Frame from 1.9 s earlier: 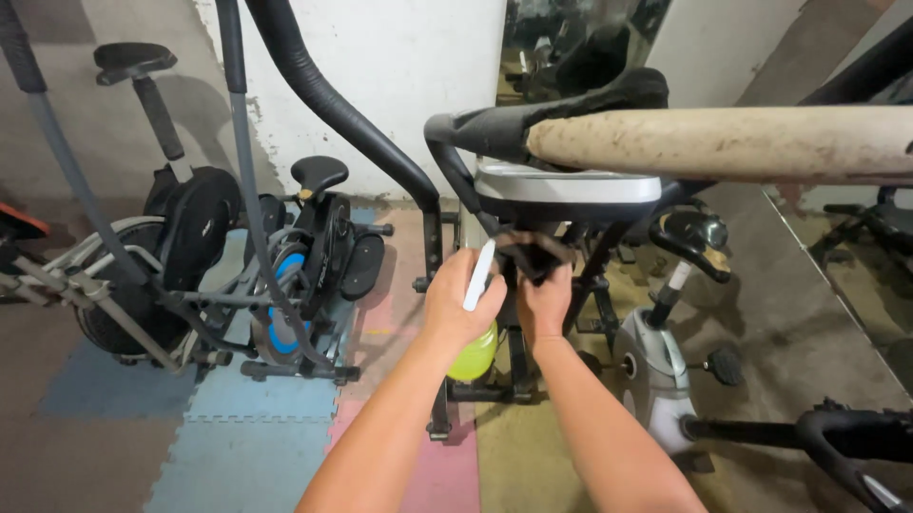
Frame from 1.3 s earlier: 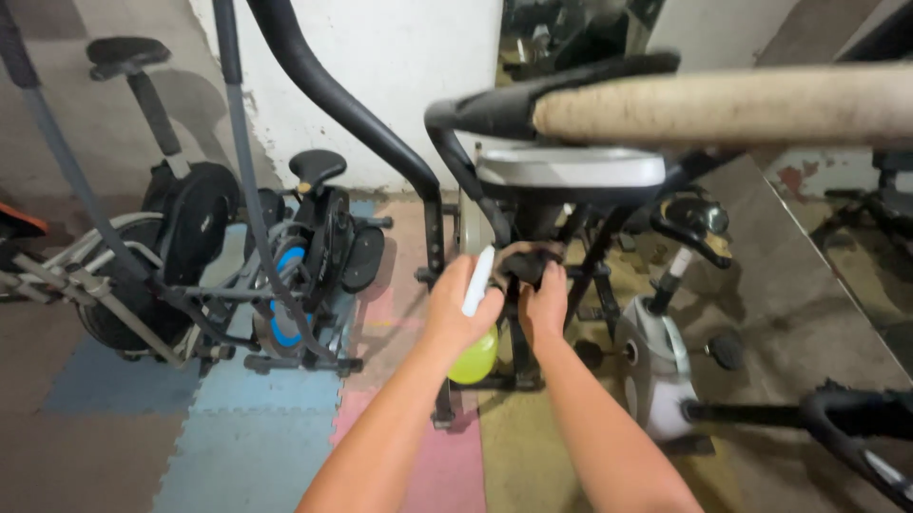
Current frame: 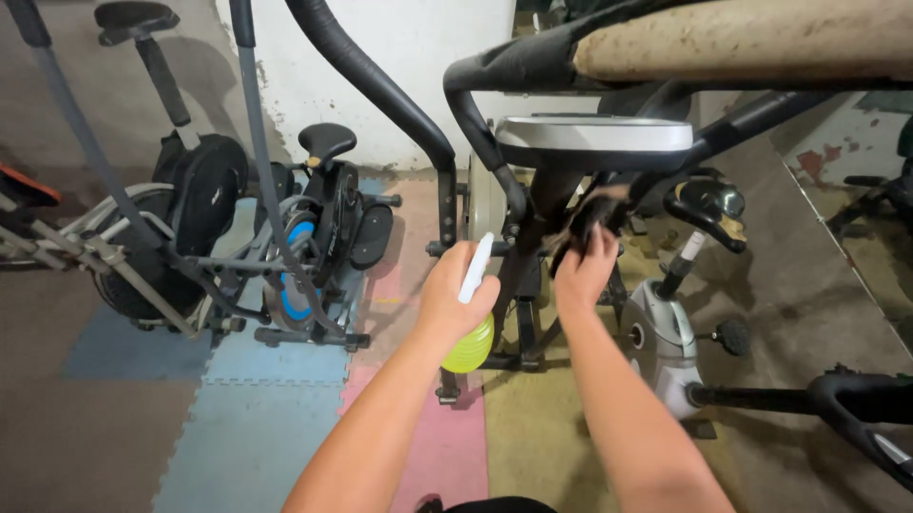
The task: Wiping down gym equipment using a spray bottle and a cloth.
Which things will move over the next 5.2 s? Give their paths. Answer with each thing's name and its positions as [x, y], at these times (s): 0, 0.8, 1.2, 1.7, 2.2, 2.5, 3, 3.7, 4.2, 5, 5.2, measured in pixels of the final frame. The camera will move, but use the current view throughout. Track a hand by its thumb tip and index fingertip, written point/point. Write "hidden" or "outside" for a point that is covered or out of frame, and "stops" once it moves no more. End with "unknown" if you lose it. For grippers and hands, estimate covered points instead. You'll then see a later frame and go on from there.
yellow-green spray bottle with white nozzle: [469, 321] [428, 315] [448, 298] [466, 283] [453, 286] [440, 281] [449, 306] [420, 364] [436, 353] [452, 339] [464, 331]
dark brown cleaning cloth: [591, 221] [479, 210] [462, 174] [511, 256] [450, 176] [486, 215] [514, 309] [468, 254] [475, 262] [491, 283] [505, 293]
left hand: [487, 278]/[479, 257] [445, 273]/[437, 253] [465, 256]/[461, 238] [488, 229]/[482, 224] [482, 221]/[473, 222] [460, 231]/[453, 219] [464, 262]/[460, 245] [441, 330]/[441, 314] [459, 321]/[460, 307] [471, 297]/[464, 282] [482, 291]/[480, 288]
right hand: [577, 247]/[595, 222] [507, 242]/[501, 204] [499, 209]/[486, 172] [522, 289]/[509, 253] [484, 206]/[474, 173] [511, 238]/[496, 206] [518, 311]/[513, 300] [468, 276]/[484, 257] [486, 290]/[490, 261] [497, 313]/[490, 281] [508, 320]/[508, 290]

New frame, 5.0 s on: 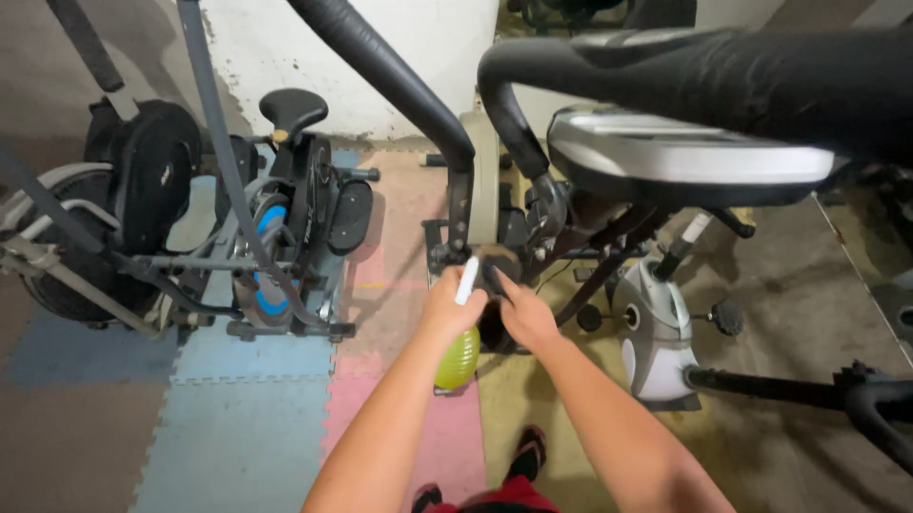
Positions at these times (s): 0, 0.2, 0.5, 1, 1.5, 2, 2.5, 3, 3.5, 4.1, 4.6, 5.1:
yellow-green spray bottle with white nozzle: [459, 339] [472, 328] [481, 320] [438, 337] [452, 332] [463, 332] [479, 320] [481, 292] [484, 276] stops
dark brown cleaning cloth: [496, 271] [513, 283] [515, 267] [503, 241] [512, 240] [509, 232] [525, 238] [512, 231] [505, 227] [502, 222] [504, 223] [521, 228]
left hand: [480, 292]/[469, 273] [491, 284]/[486, 278] [494, 268]/[488, 271] [451, 293]/[447, 292] [465, 289]/[459, 279] [472, 303]/[465, 290] [485, 300]/[479, 278] [491, 275]/[489, 257] [488, 263]/[479, 256] [487, 265]/[480, 257] [490, 257]/[480, 253] [488, 258]/[481, 251]
right hand: [504, 305]/[495, 268] [517, 312]/[516, 278] [519, 299]/[519, 263] [498, 274]/[495, 242] [510, 266]/[520, 235] [522, 263]/[523, 231] [513, 269]/[507, 234] [501, 224]/[504, 218] [493, 231]/[497, 225] [494, 229]/[497, 223] [494, 250]/[500, 230] [494, 257]/[500, 234]

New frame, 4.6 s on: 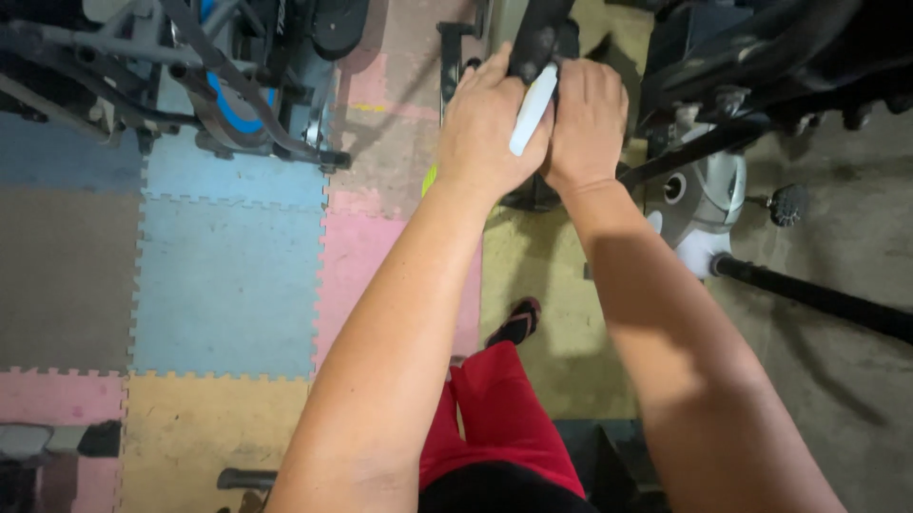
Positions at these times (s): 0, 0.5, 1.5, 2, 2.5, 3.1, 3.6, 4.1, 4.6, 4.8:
yellow-green spray bottle with white nozzle: [525, 125] [525, 131] [529, 122] [528, 120] [521, 130] [446, 220] [503, 235] [659, 237] [683, 190] [673, 193]
dark brown cleaning cloth: [573, 50] [600, 64] [577, 36] [573, 30] [561, 140] [513, 94] [580, 257] [696, 254] [797, 136] [702, 126]
left hand: [539, 108]/[523, 97] [535, 108]/[525, 94] [532, 110]/[526, 95] [530, 117]/[527, 97] [529, 125]/[527, 106] [458, 194]/[451, 152] [516, 227]/[519, 196] [682, 231]/[673, 200] [698, 186]/[673, 170] [681, 186]/[669, 157]
right hand: [546, 95]/[564, 61] [542, 108]/[562, 68] [561, 44]/[563, 42] [553, 52]/[561, 55] [573, 147]/[566, 161] [514, 142]/[497, 97] [605, 258]/[609, 237] [701, 268]/[693, 262] [798, 126]/[816, 89] [688, 144]/[722, 98]

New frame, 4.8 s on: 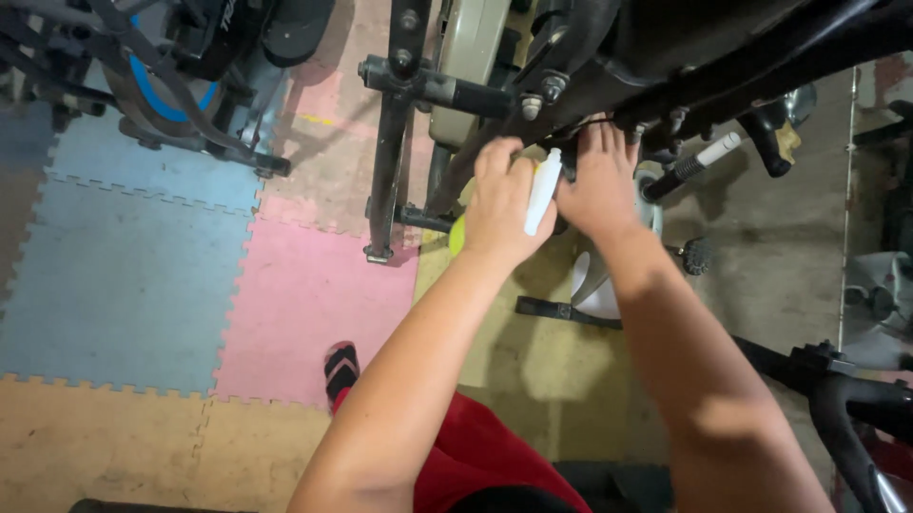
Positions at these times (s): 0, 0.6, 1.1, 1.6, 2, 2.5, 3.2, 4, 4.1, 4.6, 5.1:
yellow-green spray bottle with white nozzle: [536, 205] [435, 225] [432, 222] [431, 223] [431, 229] [433, 227] [443, 209] [448, 201] [447, 195] [451, 200] [443, 207]
dark brown cleaning cloth: [578, 150] [571, 132] [561, 131] [560, 125] [551, 141] [565, 153] [592, 123] [632, 104] [625, 104] [635, 116] [651, 211]
left hand: [544, 198]/[532, 169] [518, 181]/[505, 154] [511, 174]/[500, 151] [509, 179]/[498, 153] [509, 170]/[495, 152] [521, 182]/[500, 154] [534, 168]/[517, 140] [537, 183]/[532, 152] [536, 172]/[530, 150] [545, 180]/[538, 150] [534, 193]/[527, 159]
right hand: [565, 165]/[594, 124] [535, 152]/[562, 111] [541, 141]/[545, 117] [537, 143]/[552, 106] [538, 180]/[568, 113] [570, 183]/[571, 127] [565, 197]/[599, 135] [596, 112]/[611, 93] [591, 122]/[599, 103] [584, 131]/[607, 100] [604, 204]/[636, 191]

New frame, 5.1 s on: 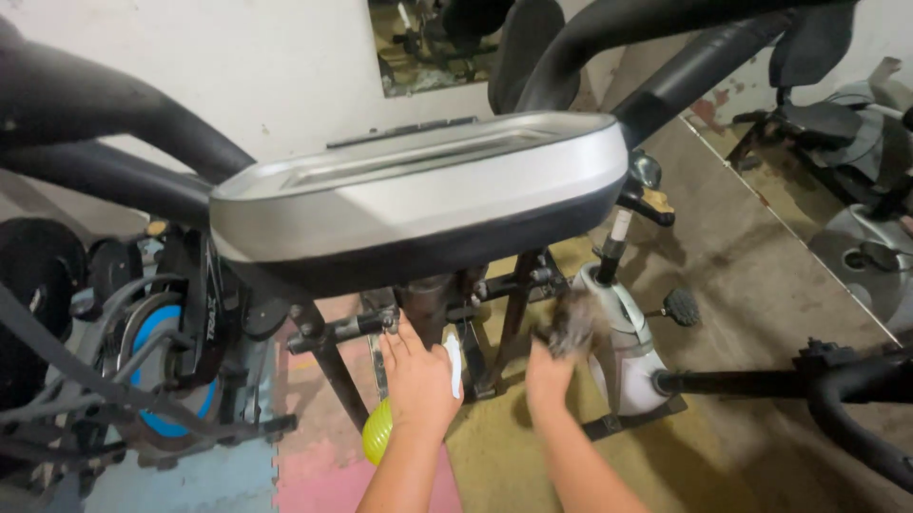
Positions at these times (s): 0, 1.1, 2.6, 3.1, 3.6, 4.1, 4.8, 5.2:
yellow-green spray bottle with white nozzle: [381, 427] [429, 448] outside [40, 442] [16, 433] outside outside outside
dark brown cleaning cloth: [568, 322] [513, 162] [418, 124] [445, 114] [378, 142] [353, 170] [479, 114] [320, 178]
left hand: [447, 374]/[429, 353] [440, 416]/[428, 395] outside [55, 306]/[24, 210] [25, 280]/[43, 198] outside outside outside
right hand: [531, 337]/[546, 314] [500, 182]/[495, 162] [371, 137]/[465, 57] [408, 119]/[470, 48] [385, 143]/[407, 68] [246, 172]/[292, 97] [445, 102]/[455, 69] [358, 98]/[351, 41]

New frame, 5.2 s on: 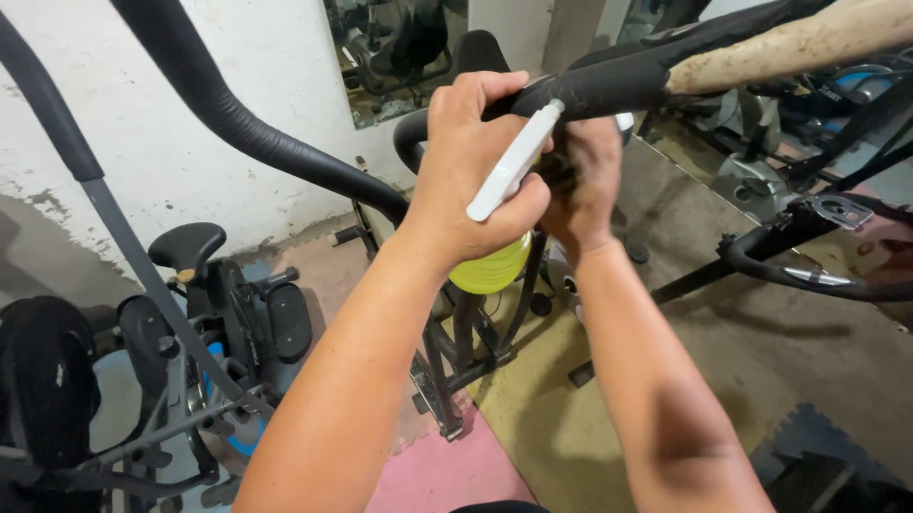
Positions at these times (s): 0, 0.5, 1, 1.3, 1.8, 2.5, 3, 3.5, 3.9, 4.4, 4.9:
yellow-green spray bottle with white nozzle: [494, 231] [395, 266] [396, 254] [372, 254] [356, 273] [372, 222] [381, 221] [412, 235] [390, 215] [313, 229] [303, 232]
dark brown cleaning cloth: [568, 157] [508, 157] [449, 163] [445, 174] [423, 153] [433, 191] [442, 276] [427, 200] [391, 154] [433, 130] [426, 135]
left hand: [529, 182]/[541, 145] [435, 220]/[448, 179] [416, 216]/[426, 177] [382, 211]/[391, 176] [380, 238]/[384, 207] [396, 172]/[423, 133] [403, 174]/[429, 123] [428, 152]/[440, 111] [407, 155]/[410, 119] [399, 221]/[398, 193] [383, 217]/[382, 203]
right hand: [610, 113]/[583, 89] [491, 168]/[501, 134] [444, 222]/[429, 187] [447, 208]/[456, 148] [413, 175]/[446, 136] [423, 207]/[439, 159] [431, 290]/[451, 249] [463, 212]/[473, 155] [423, 172]/[422, 81] [438, 138]/[435, 113] [470, 158]/[434, 124]

